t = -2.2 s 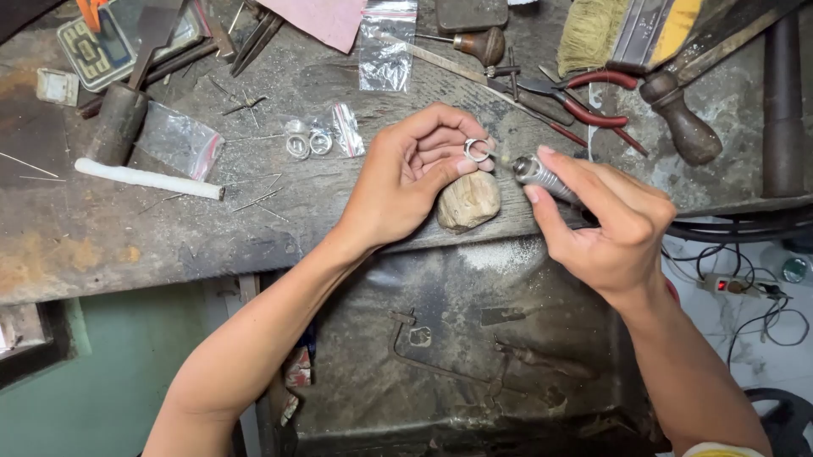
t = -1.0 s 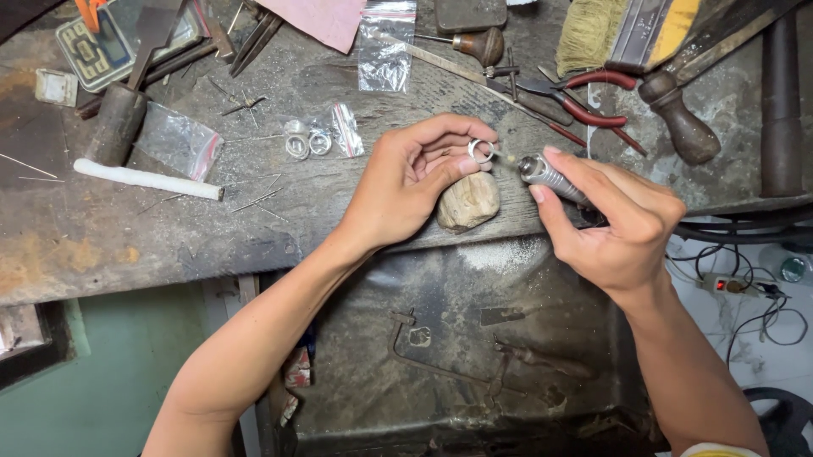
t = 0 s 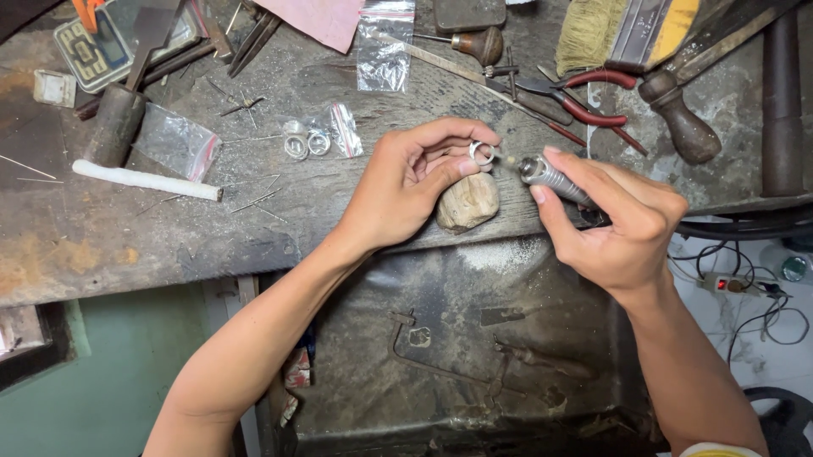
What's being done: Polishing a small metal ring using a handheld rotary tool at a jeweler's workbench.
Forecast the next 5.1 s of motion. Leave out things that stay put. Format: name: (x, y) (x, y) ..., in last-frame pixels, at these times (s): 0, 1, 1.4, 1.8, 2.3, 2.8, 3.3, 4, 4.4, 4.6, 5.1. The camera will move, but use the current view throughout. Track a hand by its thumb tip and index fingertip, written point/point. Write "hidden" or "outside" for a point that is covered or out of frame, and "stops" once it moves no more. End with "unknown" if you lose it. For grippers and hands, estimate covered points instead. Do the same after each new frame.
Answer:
left hand: (480, 162)/(495, 141) (479, 162)/(494, 141) (479, 161)/(495, 137) (471, 152)/(478, 132) (482, 158)/(497, 130) (483, 159)/(497, 132) (482, 161)/(496, 133) (480, 160)/(496, 134) (482, 159)/(496, 134) (475, 148)/(485, 131) (481, 159)/(492, 137)

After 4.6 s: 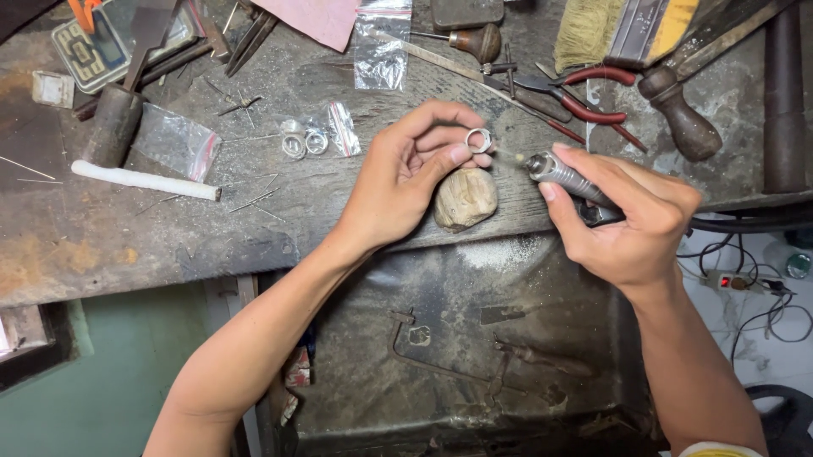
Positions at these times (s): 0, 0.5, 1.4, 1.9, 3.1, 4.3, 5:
left hand: (470, 147)/(481, 129) (477, 157)/(488, 135) (479, 154)/(489, 135) (478, 155)/(494, 135) (475, 154)/(495, 137) (484, 165)/(480, 134) (484, 167)/(480, 133)

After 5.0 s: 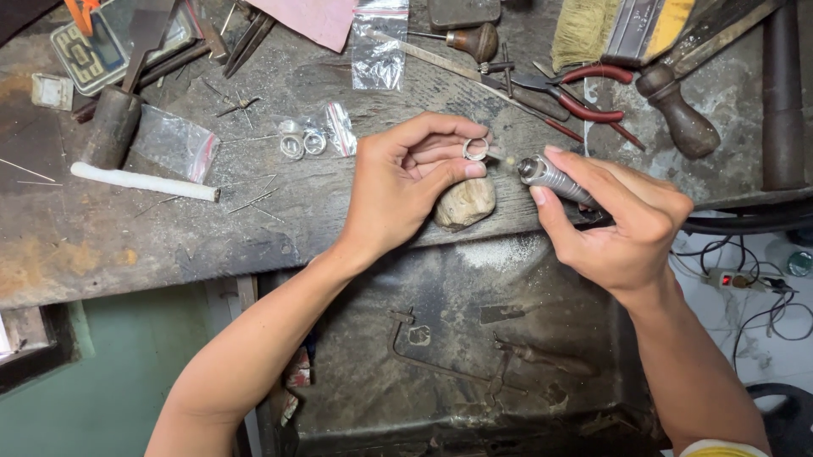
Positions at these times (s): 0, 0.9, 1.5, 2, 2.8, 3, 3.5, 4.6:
left hand: (484, 166)/(480, 131) (484, 160)/(497, 122) (479, 154)/(490, 130) (483, 161)/(477, 126) (478, 160)/(485, 125) (483, 159)/(484, 127) (480, 159)/(489, 137) (478, 160)/(490, 139)

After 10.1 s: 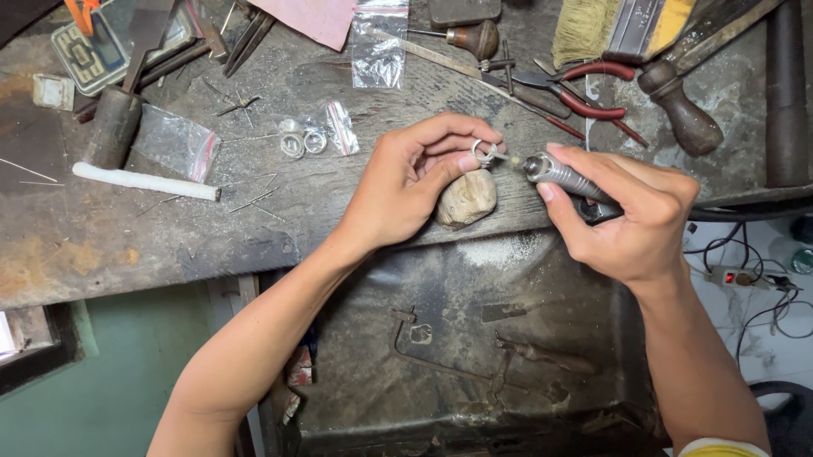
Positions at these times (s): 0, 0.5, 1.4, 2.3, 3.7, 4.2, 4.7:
left hand: (477, 157)/(494, 139) (481, 159)/(487, 125) (486, 166)/(482, 130) (487, 166)/(480, 134) (484, 165)/(489, 137) (482, 160)/(494, 133) (482, 162)/(498, 134)

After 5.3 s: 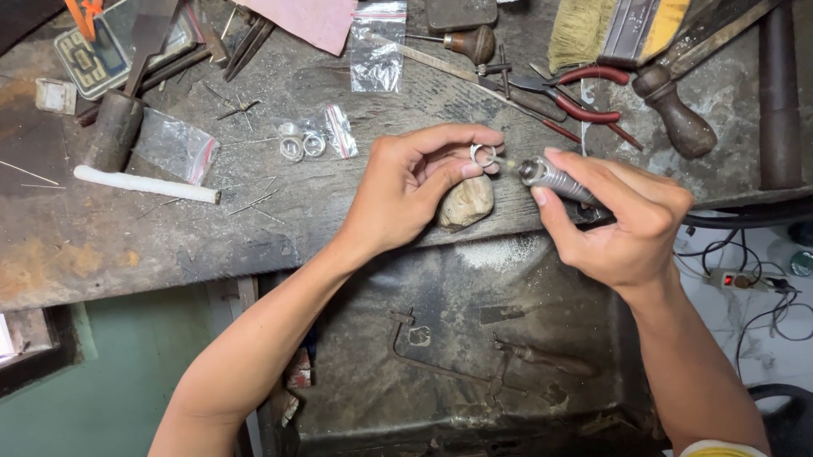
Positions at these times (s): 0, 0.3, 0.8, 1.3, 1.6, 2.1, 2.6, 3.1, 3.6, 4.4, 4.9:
small silver ring: (483, 155) (483, 155) (482, 154) (479, 149) (475, 146) (481, 140) (467, 133) (464, 129) (470, 137) (472, 145) (460, 137)
metal rotary tool handpiece: (559, 182) (562, 178) (561, 178) (574, 175) (569, 168) (569, 164) (567, 167) stops
left hand: (481, 164)/(499, 138) (481, 162)/(499, 140) (480, 163)/(496, 141) (480, 162)/(487, 130) (481, 163)/(471, 120) (475, 147)/(485, 119) (459, 139)/(463, 120) (439, 114)/(462, 116) (472, 158)/(473, 120) (462, 148)/(476, 131) (461, 141)/(476, 118)
right hand: (541, 180)/(551, 155) (546, 174)/(557, 152) (545, 175)/(555, 151) (556, 171)/(569, 145) (553, 161)/(563, 140) (552, 157)/(561, 132) (550, 160)/(565, 131) (546, 161)/(558, 133) stops

